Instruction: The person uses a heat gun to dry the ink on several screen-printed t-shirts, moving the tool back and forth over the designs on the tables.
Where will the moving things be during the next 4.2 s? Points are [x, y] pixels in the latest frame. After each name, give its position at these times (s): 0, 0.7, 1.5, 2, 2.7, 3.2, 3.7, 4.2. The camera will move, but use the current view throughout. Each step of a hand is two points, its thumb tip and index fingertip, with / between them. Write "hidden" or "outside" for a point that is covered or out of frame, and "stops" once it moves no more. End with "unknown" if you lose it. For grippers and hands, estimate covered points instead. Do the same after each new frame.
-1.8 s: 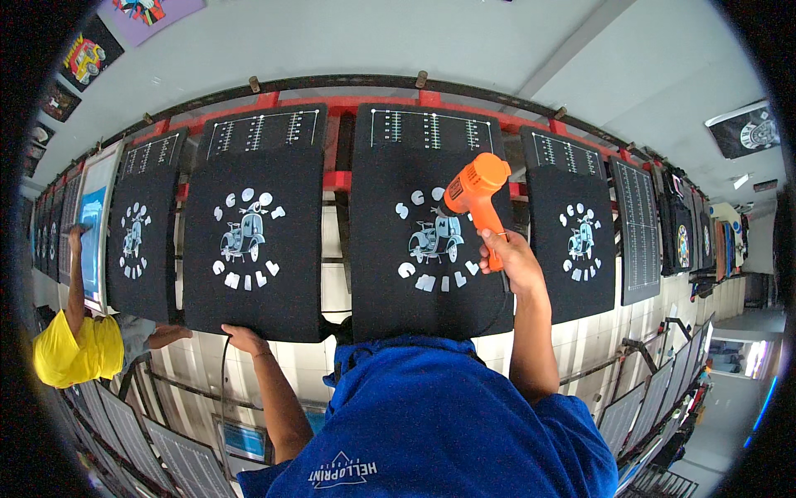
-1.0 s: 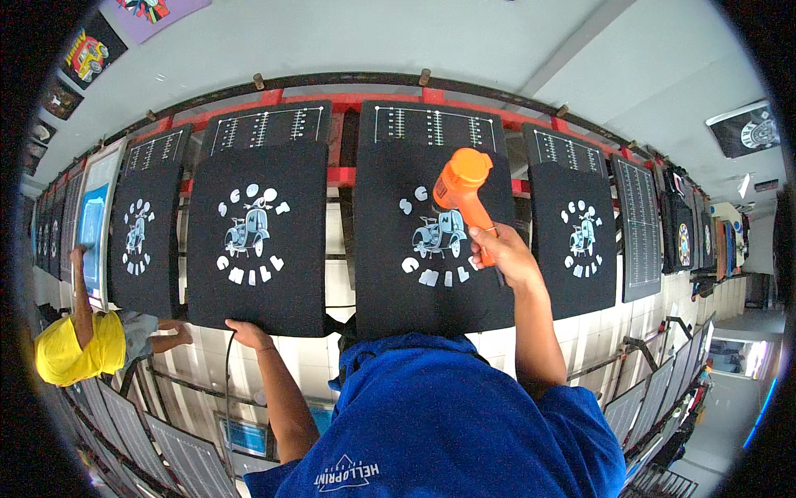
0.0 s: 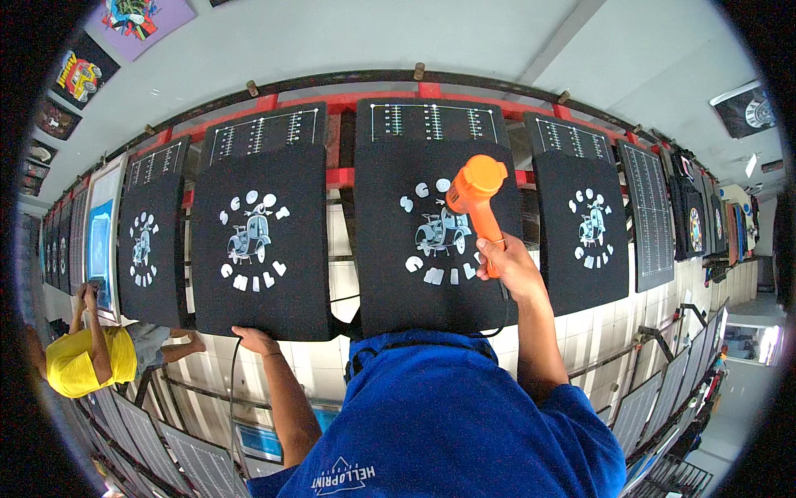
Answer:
orange heat gun: [478, 197] [483, 212] [489, 202] [495, 221] [476, 232] [461, 225] [456, 213] [452, 209]
right hand: [480, 239]/[478, 245] [492, 255]/[491, 259] [490, 245]/[487, 250] [503, 264]/[499, 269] [488, 278]/[484, 277] [472, 269]/[471, 275] [462, 258]/[459, 262] [459, 252]/[458, 258]

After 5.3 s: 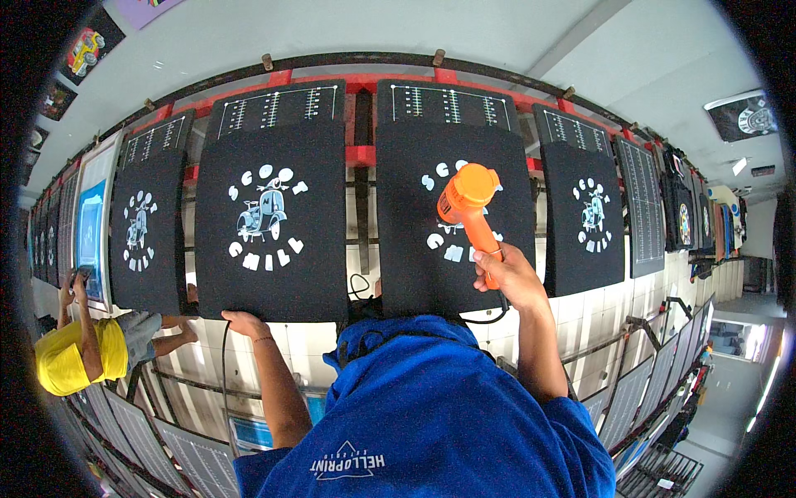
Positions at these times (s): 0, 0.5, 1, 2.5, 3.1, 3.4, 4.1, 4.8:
orange heat gun: [469, 205] [513, 209] [495, 189] [515, 188] [503, 166] [487, 175] [265, 198] [239, 168]
left hand: [221, 310]/[236, 302] [222, 310]/[236, 306] [220, 310]/[237, 302] [219, 306]/[235, 301] [235, 346]/[250, 338] [237, 374]/[249, 370] [162, 327]/[169, 326] [139, 303]/[155, 303]
right hand: [476, 252]/[477, 257] [517, 245]/[513, 251] [493, 228]/[489, 236] [513, 226]/[506, 234] [495, 203]/[490, 206] [485, 219]/[480, 219] [271, 244]/[273, 246] [238, 206]/[248, 213]

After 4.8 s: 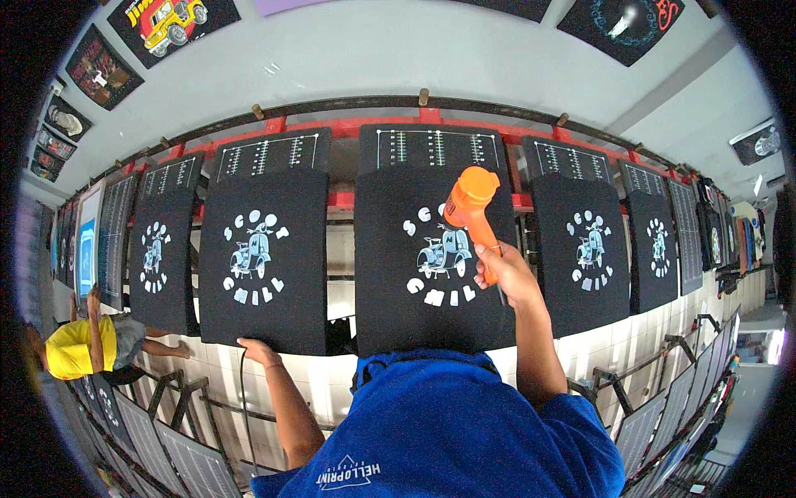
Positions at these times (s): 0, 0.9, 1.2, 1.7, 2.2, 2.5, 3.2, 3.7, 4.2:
orange heat gun: [473, 208] [480, 209] [489, 205] [491, 211] [484, 221] [475, 221] [477, 230] [491, 227] [499, 241]
right hand: [479, 245]/[475, 252] [487, 247]/[484, 254] [495, 243]/[491, 250] [495, 251]/[492, 257] [489, 261]/[483, 264] [484, 263]/[481, 267] [490, 274]/[487, 277] [501, 267]/[497, 271] [503, 285]/[500, 286]

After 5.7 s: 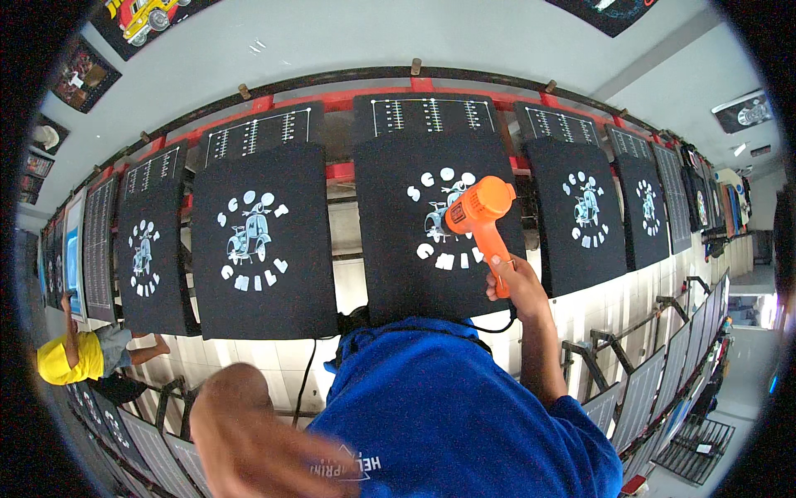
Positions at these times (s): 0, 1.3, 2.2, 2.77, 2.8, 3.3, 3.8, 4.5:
orange heat gun: [481, 217] [455, 208] [473, 199] [477, 193] [477, 193] [485, 185] [497, 191] [497, 196]
left hand: outside/[347, 457] [325, 265]/[328, 262] [357, 284]/[354, 285] [395, 259]/[392, 237] stops
right hand: [494, 256]/[487, 264] [470, 248]/[468, 256] [483, 239]/[478, 247] [482, 234]/[478, 242] [482, 233]/[477, 242] [488, 223]/[485, 233] [500, 230]/[499, 241] [505, 234]/[502, 245]

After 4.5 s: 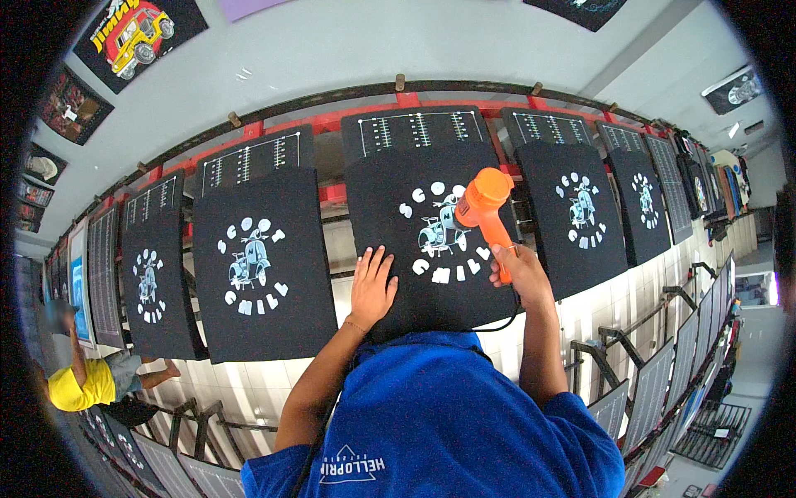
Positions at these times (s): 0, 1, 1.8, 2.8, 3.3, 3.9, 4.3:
orange heat gun: [485, 208] [462, 230] [485, 196] [223, 227] [229, 224] [234, 226] [225, 237]
left hand: [395, 278]/[391, 257] [398, 316]/[395, 302] [341, 327]/[341, 325] [195, 327]/[195, 328] unknown
right hand: [496, 245]/[495, 256] [481, 270]/[477, 277] [484, 229]/[477, 232] [228, 260]/[237, 251] [233, 263]/[241, 252] [238, 264]/[248, 255] [230, 269]/[239, 265]

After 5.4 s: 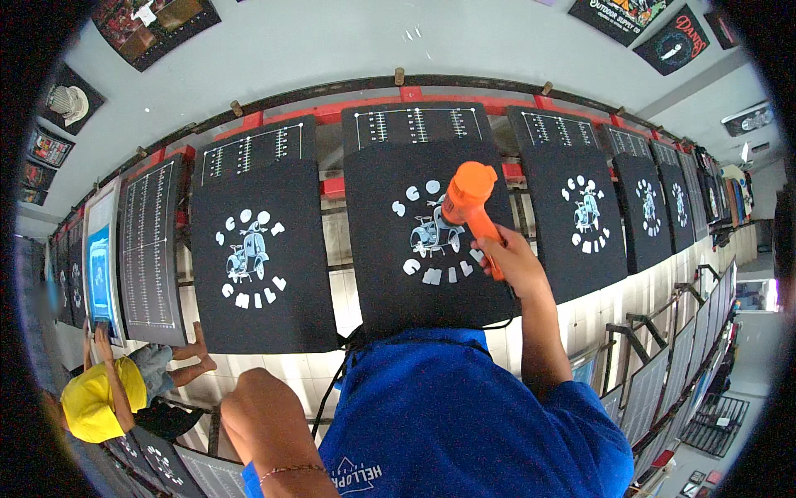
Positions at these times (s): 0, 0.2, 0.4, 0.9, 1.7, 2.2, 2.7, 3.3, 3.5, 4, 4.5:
orange heat gun: [470, 203] [478, 195] [475, 193] [479, 206] [482, 221] [471, 229] [460, 226] [454, 213] [449, 211] [435, 218] [429, 233]
left hand: outside outside outside/[385, 493] [239, 317]/[233, 316] [244, 324]/[229, 327] stops
right hand: [481, 241]/[476, 235] [485, 232]/[479, 225] [485, 229]/[479, 223] [483, 244]/[481, 235] [492, 257]/[487, 250] [482, 272]/[478, 259] [471, 266]/[468, 256] [466, 252]/[463, 243] [463, 249]/[460, 239] [451, 258]/[447, 246] [452, 274]/[446, 260]

